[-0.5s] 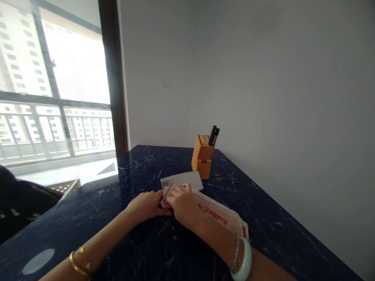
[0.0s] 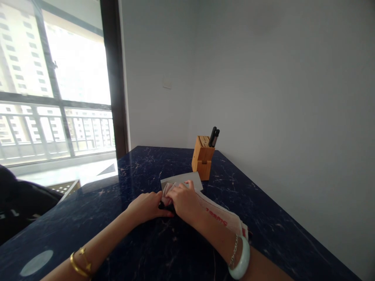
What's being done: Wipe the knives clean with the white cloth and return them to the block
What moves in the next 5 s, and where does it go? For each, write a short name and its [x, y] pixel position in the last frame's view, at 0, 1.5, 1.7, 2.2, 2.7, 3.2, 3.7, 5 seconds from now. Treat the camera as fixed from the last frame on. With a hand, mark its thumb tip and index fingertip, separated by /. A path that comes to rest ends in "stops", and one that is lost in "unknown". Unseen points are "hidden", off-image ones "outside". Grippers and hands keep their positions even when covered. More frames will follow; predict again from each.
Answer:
black-handled cleaver: [177, 180] [174, 188] [174, 188] [174, 188] [168, 194] [177, 179] [169, 193] [143, 166]
white cloth with red lettering: [217, 212] [222, 203] [220, 214] [230, 207] [214, 207] [216, 213] [216, 207] [221, 207]
left hand: [172, 214]/[163, 201] [171, 207]/[162, 199] [171, 207]/[162, 199] [172, 207]/[162, 199] [171, 207]/[162, 201] [170, 206]/[161, 201] [172, 207]/[162, 200] [164, 179]/[170, 180]
right hand: [171, 201]/[168, 202] [190, 181]/[184, 173] [197, 178]/[193, 174] [191, 190]/[188, 192] [172, 187]/[169, 186] [169, 200]/[169, 201] [175, 186]/[171, 183] [164, 202]/[166, 193]

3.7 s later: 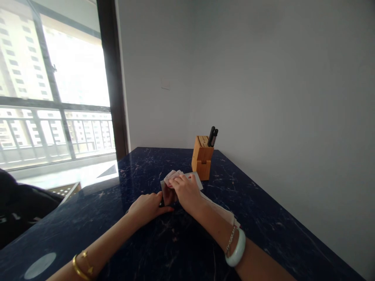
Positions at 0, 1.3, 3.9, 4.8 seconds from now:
black-handled cleaver: [168, 194] [141, 167] hidden hidden
white cloth with red lettering: [215, 208] [220, 207] [221, 210] [225, 206]
left hand: [172, 208]/[162, 202] [163, 181]/[169, 181] unknown
right hand: [174, 187]/[170, 184] [163, 203]/[165, 194] [186, 187]/[180, 185] [183, 189]/[181, 177]

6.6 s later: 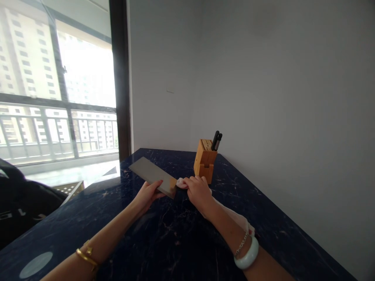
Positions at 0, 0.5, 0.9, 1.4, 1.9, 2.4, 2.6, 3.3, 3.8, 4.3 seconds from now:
black-handled cleaver: [158, 178] [152, 176] [150, 168] [206, 136] [221, 126] [206, 126] [203, 131] stops
white cloth with red lettering: [228, 212] [231, 214] [211, 216] [219, 214] [219, 214] [219, 214] [219, 214] [219, 214] [219, 214] [226, 216]
small black-handled knife: [215, 140] [215, 140] [215, 140] [215, 140] [215, 140] [215, 140] [215, 140] [211, 139] [183, 156] [155, 175]
left hand: [163, 183]/[164, 179] [152, 177]/[152, 173] [146, 172]/[149, 168] [166, 177]/[185, 181] [169, 179]/[186, 185] [170, 181]/[187, 187] [168, 179]/[183, 183] [166, 179]/[178, 180] [162, 172]/[179, 180] [163, 182]/[165, 184]
right hand: [189, 186]/[184, 185] [191, 193]/[188, 193] [184, 177]/[184, 171] [222, 123]/[219, 122] [236, 107]/[232, 108] [206, 111]/[209, 110] [200, 124]/[205, 126] [209, 127]/[211, 126] [180, 128]/[176, 131] [180, 192]/[176, 187]

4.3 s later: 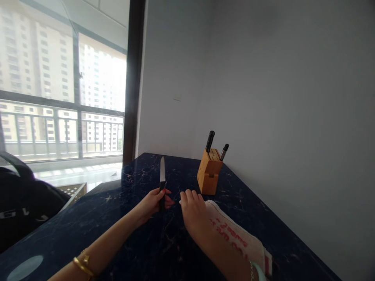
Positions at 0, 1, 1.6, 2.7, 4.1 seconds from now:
small black-handled knife: [162, 183] [178, 203] [175, 207] stops
left hand: [168, 191]/[170, 193] [174, 206]/[171, 216] [173, 210]/[171, 219] stops
right hand: [186, 202]/[181, 197] [188, 195]/[190, 199] [183, 203]/[181, 206] [181, 206]/[180, 209] [185, 202]/[184, 205]

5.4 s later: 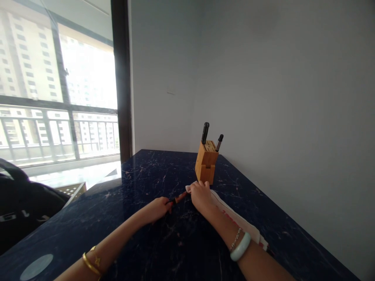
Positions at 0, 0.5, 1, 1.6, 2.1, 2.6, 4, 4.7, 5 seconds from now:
small black-handled knife: [176, 199] [177, 192] [175, 197] [173, 199] [176, 196] [172, 198] [174, 185] [175, 197] [175, 198]
left hand: [172, 202]/[170, 212] [171, 199]/[167, 199] [171, 204]/[168, 202] [172, 205]/[170, 204] [172, 202]/[168, 202] [174, 200]/[172, 204] [168, 192]/[168, 195] [175, 201]/[175, 198] [175, 200]/[174, 198]
right hand: [193, 190]/[191, 192] [197, 181]/[196, 183] [190, 186]/[189, 188] [183, 194]/[182, 196] [200, 186]/[198, 189] [179, 194]/[179, 196] [191, 183]/[191, 184] [183, 190]/[182, 194] [183, 191]/[182, 196]

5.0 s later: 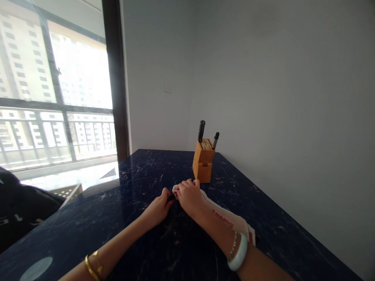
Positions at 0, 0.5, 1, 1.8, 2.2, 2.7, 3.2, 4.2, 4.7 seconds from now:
white cloth with red lettering: [224, 215] [223, 216] [224, 217] [230, 215] [226, 213] [220, 214] [220, 213] [231, 215] [227, 211]
small black-handled knife: [172, 197] [164, 179] [161, 179] [158, 182] [164, 188] [161, 189] [162, 189] [169, 192] [168, 190]
left hand: [172, 200]/[171, 198] [167, 182]/[167, 186] [165, 179]/[170, 182] [159, 179]/[161, 184] [168, 184]/[168, 191] [171, 189]/[172, 196] [171, 190]/[173, 197] [171, 189]/[172, 195] [170, 188]/[171, 194]
right hand: [180, 191]/[179, 195] [177, 190]/[179, 192] [174, 188]/[173, 191] [189, 187]/[190, 189] [186, 187]/[185, 187] [177, 195]/[175, 192] [179, 198]/[173, 192] [183, 193]/[182, 193] [179, 196]/[178, 195]

